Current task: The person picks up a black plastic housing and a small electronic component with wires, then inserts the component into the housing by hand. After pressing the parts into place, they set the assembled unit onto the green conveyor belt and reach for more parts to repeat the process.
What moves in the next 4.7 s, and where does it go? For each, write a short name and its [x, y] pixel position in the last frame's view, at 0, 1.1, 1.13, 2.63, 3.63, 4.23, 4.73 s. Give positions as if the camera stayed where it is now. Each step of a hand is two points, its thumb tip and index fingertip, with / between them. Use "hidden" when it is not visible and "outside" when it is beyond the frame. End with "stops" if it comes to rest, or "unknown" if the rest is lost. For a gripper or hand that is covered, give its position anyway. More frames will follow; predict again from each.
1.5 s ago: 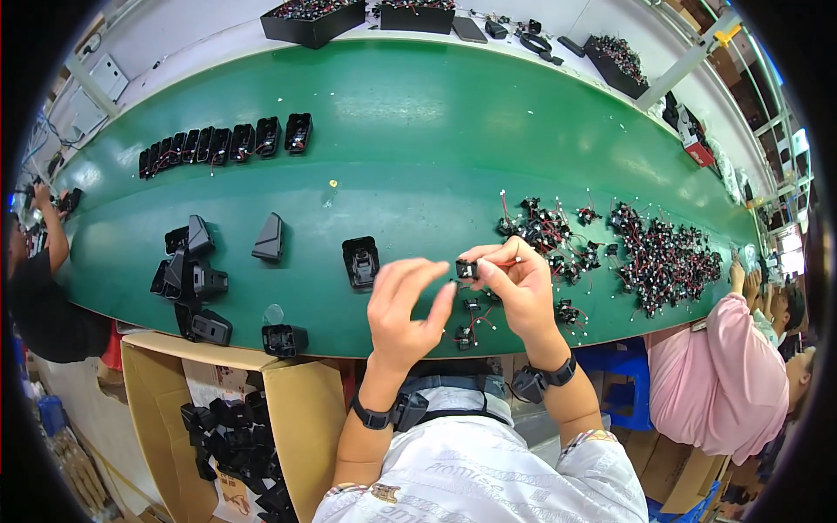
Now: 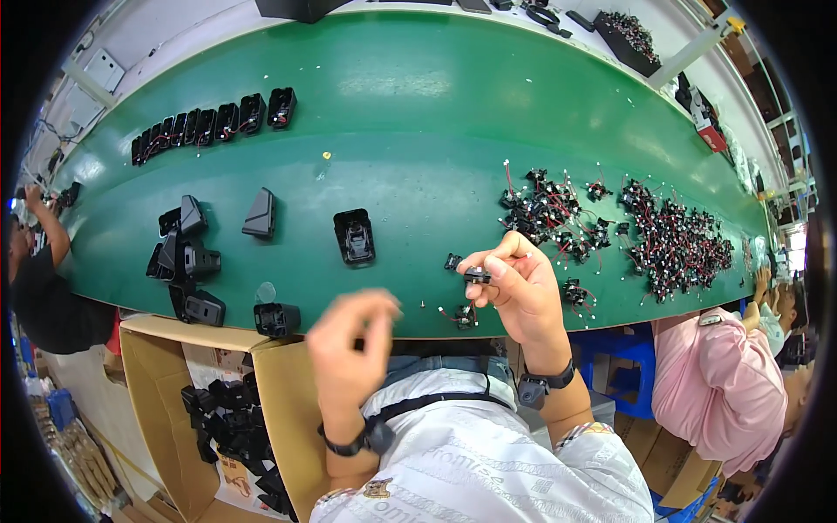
small wired electronic component: [476, 276] [454, 289] [454, 289] [448, 272] [436, 294] [445, 297] [446, 319]
left hand: [398, 325]/[397, 297] [441, 304]/[442, 287] [440, 302]/[441, 287] [429, 274]/[426, 268] [438, 305]/[422, 285] [435, 304]/[428, 297] [434, 314]/[428, 308]
right hand: [492, 258]/[497, 261] [455, 301]/[462, 298] [456, 301]/[463, 298] [455, 292]/[460, 291] [462, 306]/[472, 299] [456, 312]/[463, 303] [450, 335]/[457, 322]

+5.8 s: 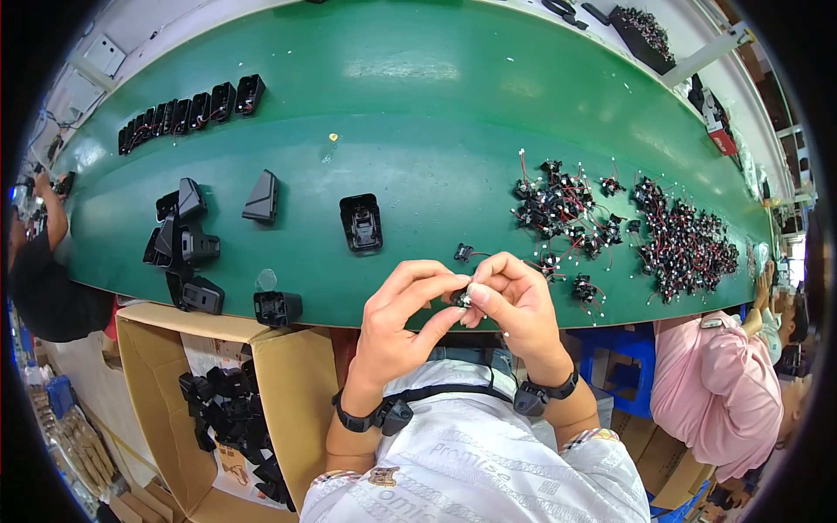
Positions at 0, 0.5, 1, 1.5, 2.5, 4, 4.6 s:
black plastic housing: [361, 222] [361, 222] [361, 222] [415, 260] [437, 282] [438, 318] [443, 291]
small wired electronic component: [463, 298] [447, 318] [448, 299] [426, 293] [442, 306] [437, 334] [436, 299]
left hand: [456, 309]/[460, 279] [438, 328]/[441, 294] [406, 282]/[387, 243] [424, 290]/[407, 222] [446, 316]/[440, 238] [454, 362]/[440, 263] [456, 337]/[421, 249]
right hand: [475, 289]/[475, 282] [464, 327]/[452, 305] [458, 302]/[459, 294] [449, 291]/[446, 284] [463, 314]/[462, 304] [452, 337]/[452, 325] [473, 324]/[443, 305]

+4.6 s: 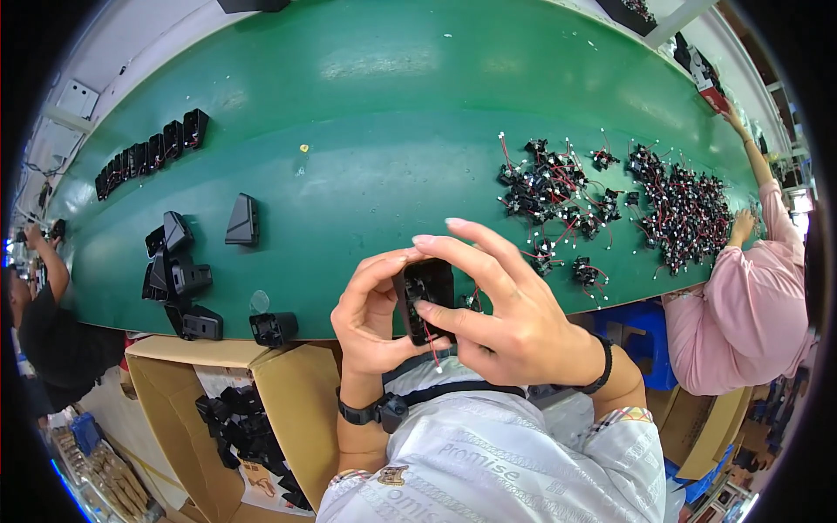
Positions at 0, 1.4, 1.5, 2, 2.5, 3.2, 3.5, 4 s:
black plastic housing: [426, 299] [445, 69] [473, 54] [456, 66] stops
black plastic housing: [242, 221] [242, 221] [242, 221] [319, 212] [352, 227] [323, 219] stops
small wired electronic component: [421, 307] [445, 82] [447, 81] [457, 74] stops
small wired electronic component: [451, 251] [451, 251] [451, 251] [451, 251] [457, 246] [426, 257] [437, 253] [438, 268]
left hand: [449, 342]/[399, 258] [309, 253]/[286, 234] [273, 244]/[244, 228] [327, 234]/[313, 192] [374, 240]/[351, 191] [433, 267]/[418, 240] [433, 276]/[425, 254] [409, 274]/[354, 227]
right hand: [465, 328]/[427, 314] [451, 118]/[449, 101] [470, 95]/[470, 81] [484, 90]/[469, 67] [456, 254]/[452, 236] [456, 255]/[445, 239] [446, 272]/[439, 259] [456, 270]/[459, 257]

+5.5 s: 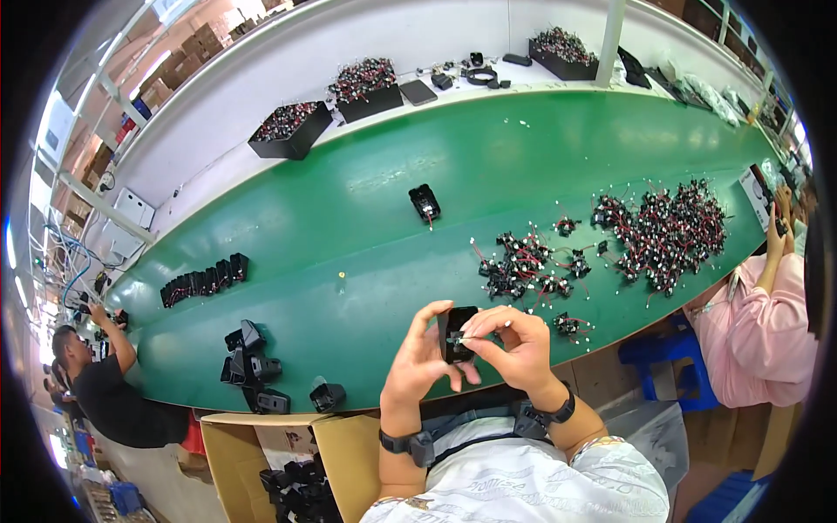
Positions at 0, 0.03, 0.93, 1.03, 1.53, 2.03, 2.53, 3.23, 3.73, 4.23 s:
black plastic housing: [458, 333] [454, 337] [444, 344] [444, 343] [444, 349] [437, 353] [441, 366] [431, 196] [405, 207] [405, 207]
black plastic housing: [327, 396] [327, 396] [327, 396] [327, 396] [327, 396] [327, 396] [327, 396] [327, 396] [381, 370] [381, 363]
small wired electronic component: [459, 339] [456, 341] [449, 360] [448, 359] [446, 359] [435, 357] [440, 374] [434, 202] [407, 212] [407, 212]
small wired electronic component: [445, 360] [445, 360] [445, 360] [445, 360] [445, 360] [445, 360] [445, 360] [445, 360] [445, 360] [437, 339]
left hand: [444, 359]/[441, 298] [430, 355]/[440, 300] [420, 347]/[427, 310] [420, 347]/[427, 311] [417, 351]/[432, 317] [405, 357]/[422, 324] [416, 367]/[428, 331] [361, 392]/[327, 372] [394, 361]/[371, 334] [402, 367]/[376, 342]
right hand: [466, 345]/[476, 338] [467, 345]/[477, 338] [463, 367]/[463, 366] [462, 367]/[462, 363] [456, 367]/[459, 365] [452, 386]/[441, 356] [455, 397]/[446, 374] [442, 214]/[437, 203] [467, 338]/[452, 326] [434, 343]/[435, 341]

